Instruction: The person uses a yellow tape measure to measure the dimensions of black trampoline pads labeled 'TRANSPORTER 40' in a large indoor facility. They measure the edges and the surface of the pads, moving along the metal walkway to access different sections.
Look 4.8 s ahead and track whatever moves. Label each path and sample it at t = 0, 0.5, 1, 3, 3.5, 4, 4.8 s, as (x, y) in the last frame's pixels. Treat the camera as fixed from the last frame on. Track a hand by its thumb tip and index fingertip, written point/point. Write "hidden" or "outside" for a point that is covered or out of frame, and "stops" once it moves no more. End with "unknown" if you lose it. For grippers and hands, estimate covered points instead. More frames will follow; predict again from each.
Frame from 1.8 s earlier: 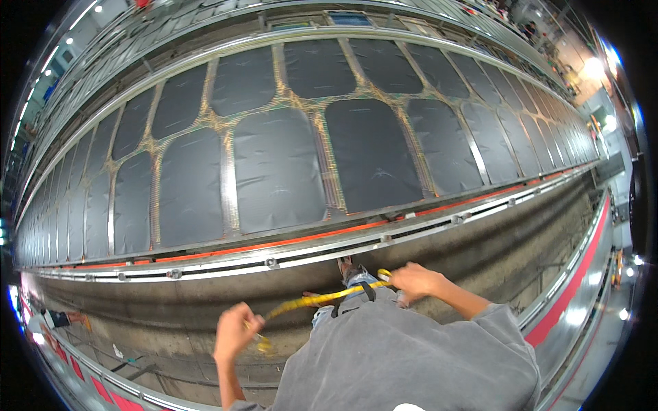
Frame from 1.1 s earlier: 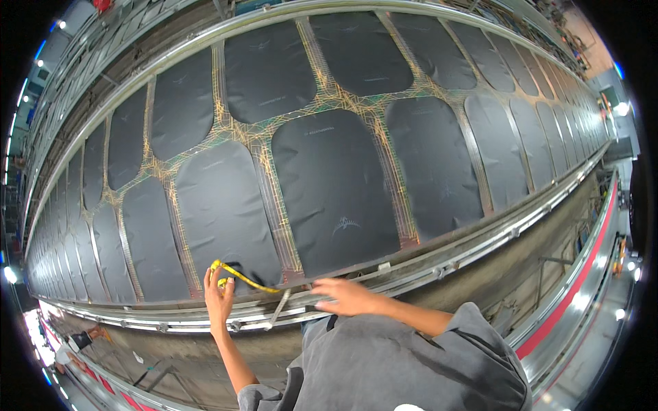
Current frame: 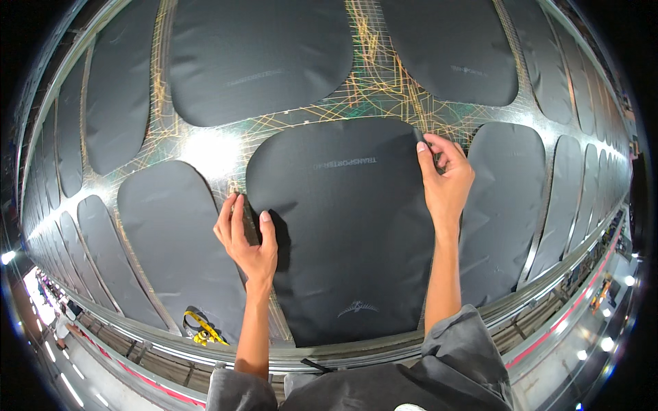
left hand: (261, 215)/(242, 197) (258, 218)/(240, 199) (255, 220)/(238, 200) (274, 162)/(274, 157) (266, 164)/(270, 154) (267, 162)/(268, 146) (269, 167)/(271, 157)
right hand: (422, 147)/(428, 136) (420, 148)/(423, 145) (414, 157)/(416, 153) (431, 145)/(431, 134) stops

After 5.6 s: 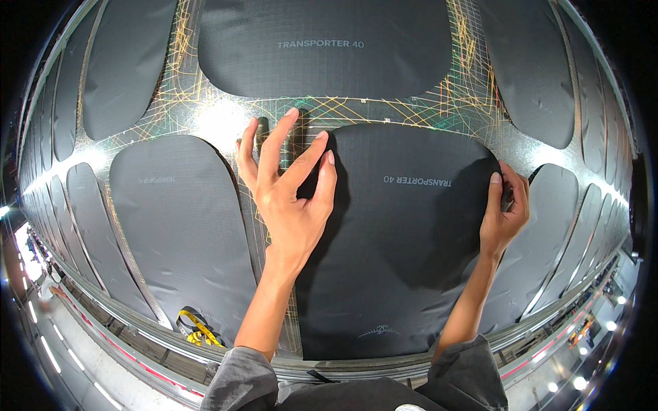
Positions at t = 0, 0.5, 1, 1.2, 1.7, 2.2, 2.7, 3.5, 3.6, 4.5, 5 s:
black TRANSPORTER 40 pad: (393, 236) (393, 237) (389, 239) (387, 239) (383, 239) (380, 236) stops
left hand: (323, 162)/(328, 144) (323, 162)/(328, 148) (322, 158)/(321, 137) stops

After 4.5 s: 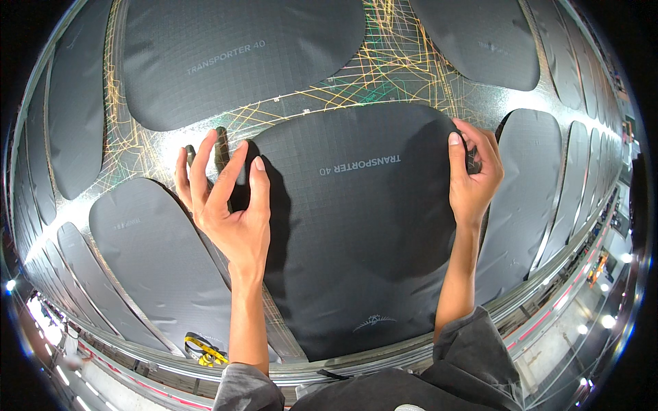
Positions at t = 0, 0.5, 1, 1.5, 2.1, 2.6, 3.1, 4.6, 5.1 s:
yellow tape measure: (207, 351) (207, 351) (207, 351) (207, 351) (207, 351) (207, 351) (231, 380) (304, 277) (305, 267)
left hand: (254, 165)/(248, 148) (255, 168)/(252, 161) (254, 167)/(250, 156) (234, 173)/(227, 151) (150, 329)/(145, 317) (197, 367)/(198, 364) (225, 377)/(225, 369) (192, 342)/(209, 314) (246, 265)/(248, 252)
right hand: (455, 137)/(456, 122) (456, 136)/(457, 131) (456, 135)/(456, 131) (463, 135)/(465, 120) (462, 125)/(462, 108) (465, 108)/(464, 91) (468, 121)/(474, 104) (445, 239)/(454, 222) (389, 210)/(391, 205)

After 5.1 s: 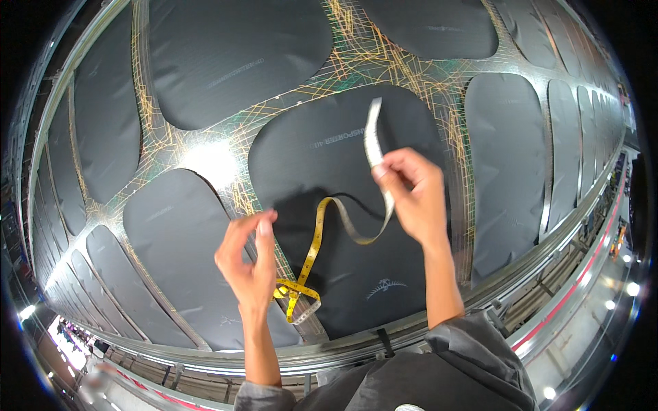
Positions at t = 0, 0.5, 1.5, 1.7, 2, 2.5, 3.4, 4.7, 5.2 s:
yellow tape measure: (317, 236) (310, 228) stops
left hand: (263, 221)/(265, 212) (296, 154)/(288, 133) (301, 146)/(299, 120) stops
right hand: (376, 170)/(378, 168) (316, 186)/(331, 180) (316, 182)/(315, 167) stops

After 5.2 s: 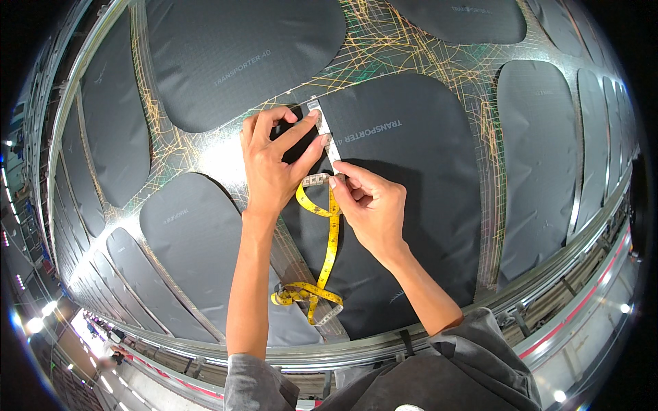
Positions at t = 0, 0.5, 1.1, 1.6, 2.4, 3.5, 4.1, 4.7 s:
yellow tape measure: (333, 226) (333, 226) (333, 225) (342, 226) (346, 229) stops
left hand: (319, 143)/(314, 116) (320, 144)/(315, 116) (320, 143)/(315, 115) (364, 124)/(370, 103) (368, 122)/(364, 96) stops
right hand: (334, 182)/(336, 165) (334, 183)/(336, 166) (334, 183)/(336, 166) (380, 175)/(381, 158) (384, 163)/(385, 147) stops

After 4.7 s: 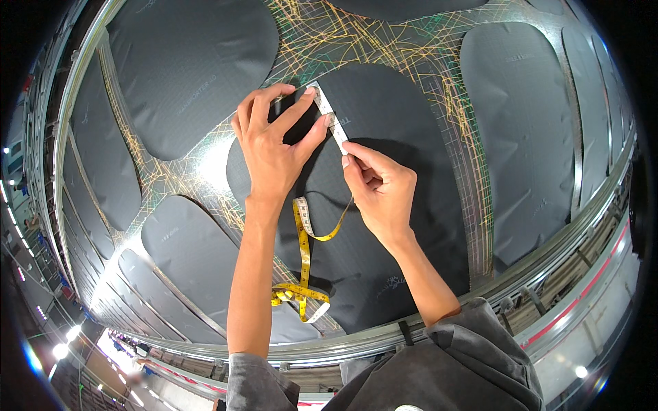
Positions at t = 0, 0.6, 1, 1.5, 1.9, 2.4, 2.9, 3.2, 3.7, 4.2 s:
yellow tape measure: (311, 235) (306, 227) (317, 192) (304, 280) outside outside (343, 386) (322, 378) (272, 378) (256, 376)
left hand: (323, 122)/(314, 96) (306, 118)/(301, 103) (313, 227)/(275, 191) (341, 286)/(310, 279) (340, 359)/(289, 359) (301, 393)/(306, 381) (330, 380)/(337, 375) (319, 379)/(326, 375) (277, 380)/(286, 378) (259, 379)/(268, 381)
right hand: (347, 161)/(346, 146) (357, 151)/(356, 136) (370, 127)/(363, 117) (407, 297)/(395, 277) outside outside outside outside outside outside

